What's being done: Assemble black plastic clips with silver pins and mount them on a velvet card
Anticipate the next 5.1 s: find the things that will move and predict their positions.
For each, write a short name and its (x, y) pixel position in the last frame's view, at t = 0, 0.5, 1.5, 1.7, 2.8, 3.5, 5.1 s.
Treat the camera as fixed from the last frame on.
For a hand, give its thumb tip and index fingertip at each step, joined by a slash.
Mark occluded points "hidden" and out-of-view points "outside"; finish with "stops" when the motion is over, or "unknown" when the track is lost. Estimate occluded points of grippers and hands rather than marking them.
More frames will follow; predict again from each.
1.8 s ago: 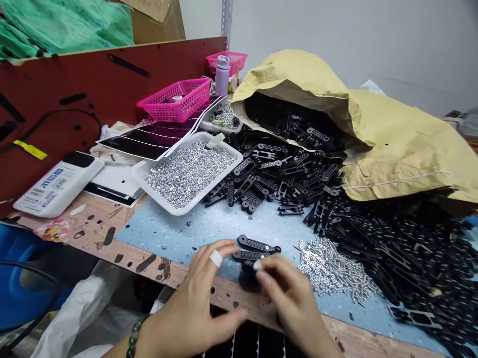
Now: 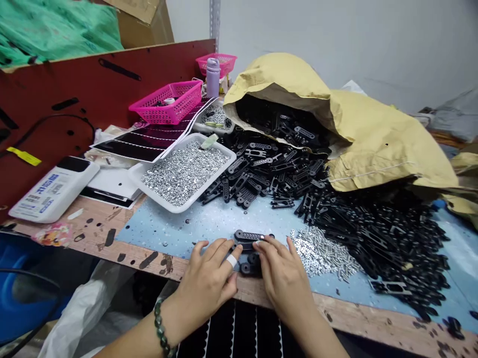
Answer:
black plastic clip: (251, 237) (251, 237) (251, 237) (251, 237) (251, 237) (255, 247) hidden
black plastic clip: (248, 247) (248, 247) (248, 247) (248, 247) (248, 247) (255, 255) hidden
black plastic clip: (253, 259) (269, 257) (269, 257) (269, 257) (269, 257) (256, 262) hidden
black plastic clip: (250, 270) (264, 268) (264, 268) (264, 268) (264, 268) (256, 269) hidden
black plastic clip: (287, 293) (287, 293) (287, 293) (287, 293) (289, 287) (258, 276) hidden
left hand: (237, 266)/(244, 248) outside (314, 337)/(333, 337) (242, 266)/(244, 234) (254, 274)/(249, 224) (253, 275)/(259, 235) (237, 256)/(237, 230)
right hand: (268, 257)/(256, 246) outside (336, 337)/(331, 345) (281, 247)/(276, 246) (300, 278)/(294, 262) (264, 258)/(267, 231) (286, 230)/(284, 221)

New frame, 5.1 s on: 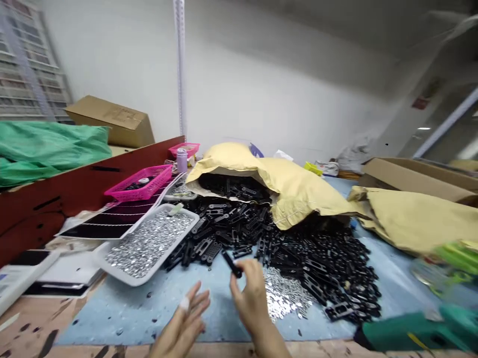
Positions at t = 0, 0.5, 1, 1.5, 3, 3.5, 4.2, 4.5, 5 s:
black plastic clip: (232, 264) (236, 293) (243, 272) (245, 284) (224, 274) (232, 290) (226, 305) stops
black plastic clip: hidden hidden hidden hidden hidden hidden (240, 259) (246, 252) (247, 249)
left hand: (192, 309)/(198, 288) (243, 280)/(240, 284) (252, 271)/(248, 278) (254, 290)/(250, 293) (226, 276)/(230, 272) (232, 293)/(238, 291) (239, 249)/(240, 254) (249, 252)/(246, 254) (249, 255)/(248, 258)
right hand: (237, 275)/(234, 267) (297, 237)/(299, 234) (279, 244)/(276, 242) (255, 286)/(254, 283) (240, 292)/(235, 291) (244, 299)/(237, 297) (247, 258)/(245, 254) (290, 240)/(292, 240) (288, 245)/(287, 244)

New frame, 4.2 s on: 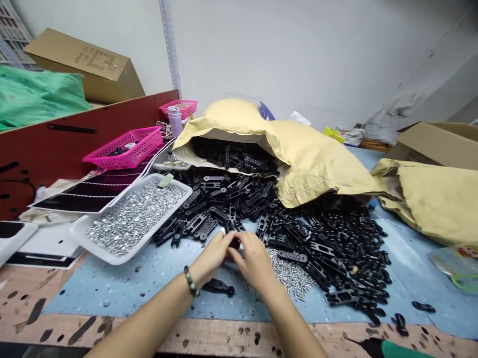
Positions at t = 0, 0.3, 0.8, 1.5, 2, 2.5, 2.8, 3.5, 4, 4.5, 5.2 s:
black plastic clip: (234, 243) (243, 232) (244, 231) (230, 250) (231, 265) (222, 274) (220, 271) (220, 269) (214, 277) (214, 285) (214, 285)
black plastic clip: hidden hidden hidden hidden hidden hidden hidden hidden hidden (245, 229) (233, 236)
left hand: (234, 230)/(235, 234) (246, 232)/(243, 233) (246, 237)/(244, 239) (241, 254)/(236, 247) (240, 268)/(230, 270) (229, 269)/(237, 267) (227, 264)/(233, 265) (225, 263)/(231, 264) (224, 265)/(230, 266) (217, 262)/(230, 246) (239, 237)/(238, 238)
right hand: (243, 239)/(241, 235) (295, 218)/(296, 219) (292, 224)/(290, 223) (247, 252)/(239, 248) (246, 266)/(241, 261) (239, 277)/(236, 285) (237, 275)/(235, 275) (238, 274)/(233, 275) (235, 281)/(230, 281) (243, 235)/(241, 228) (295, 212)/(294, 213)

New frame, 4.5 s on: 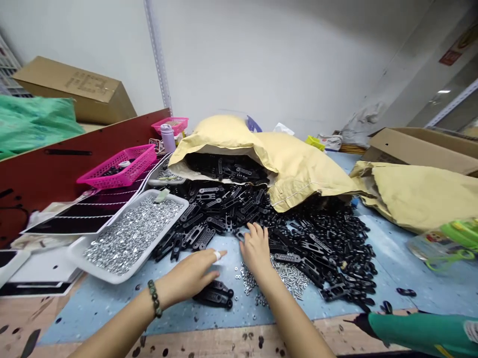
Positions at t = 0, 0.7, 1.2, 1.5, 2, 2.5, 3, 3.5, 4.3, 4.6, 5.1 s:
black plastic clip: (242, 236) (232, 241) (235, 247) (236, 251) (222, 250) (226, 275) (218, 281) stops
black plastic clip: hidden hidden hidden hidden hidden hidden (242, 238) (246, 245) (228, 246) (225, 250) (224, 273)
left hand: (218, 270)/(229, 253) (237, 243)/(236, 244) (243, 253)/(238, 250) (238, 255)/(235, 258) (225, 253)/(225, 252) (225, 274)/(233, 274) (237, 244)/(242, 223) (246, 243)/(250, 235) (233, 248)/(226, 253) (227, 250)/(231, 250) (226, 272)/(233, 274)
right hand: (241, 241)/(238, 235) (286, 215)/(285, 216) (244, 234)/(245, 240) (244, 239)/(245, 249) (234, 273)/(238, 268) (238, 266)/(236, 264) (247, 239)/(241, 232) (283, 222)/(281, 216) (240, 265)/(240, 255) (236, 269)/(240, 257) (239, 283)/(232, 283)

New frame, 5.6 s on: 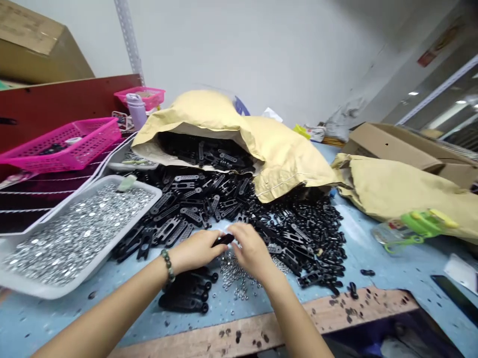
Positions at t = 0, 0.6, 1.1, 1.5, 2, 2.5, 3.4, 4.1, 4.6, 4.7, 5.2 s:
black plastic clip: (223, 240) (217, 232) (213, 247) (204, 239) (206, 261) (204, 266) (199, 272) (187, 271) stops
left hand: (226, 247)/(227, 245) (224, 237)/(222, 241) (219, 250)/(211, 253) (204, 238)/(207, 240) (203, 257)/(210, 256) (199, 260)/(207, 261) (194, 264)/(201, 266) (219, 268)/(226, 269) (243, 248)/(245, 252) (237, 245)/(241, 249) (166, 278)/(170, 274)
right hand: (241, 235)/(231, 226) (248, 224)/(245, 223) (223, 243)/(221, 245) (217, 255)/(217, 254) (218, 265)/(212, 261) (218, 270)/(212, 268) (211, 264)/(204, 268) (256, 258)/(251, 257) (259, 262)/(251, 259) (253, 267)/(246, 266) (204, 283)/(197, 288)

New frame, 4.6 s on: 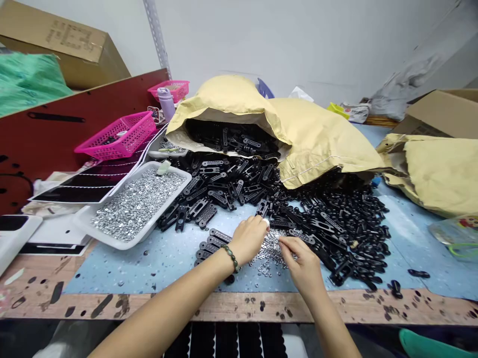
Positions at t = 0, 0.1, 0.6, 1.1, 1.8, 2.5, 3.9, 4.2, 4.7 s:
green electric screwdriver: (441, 346) (441, 346) (441, 346) hidden hidden hidden (409, 317) (305, 228) (269, 230)
left hand: (266, 230)/(269, 233) (261, 226)/(265, 230) (199, 244)/(202, 243) (196, 249)/(197, 244) (217, 260)/(224, 263) (217, 259)/(220, 256) (224, 280)/(224, 233) unknown
right hand: (284, 244)/(275, 240) (277, 247)/(270, 245) (231, 255)/(224, 259) (252, 244)/(245, 236) (257, 237)/(257, 240) (232, 265)/(230, 267) (371, 287)/(381, 255) (267, 222)/(276, 210) (241, 226)/(243, 220)

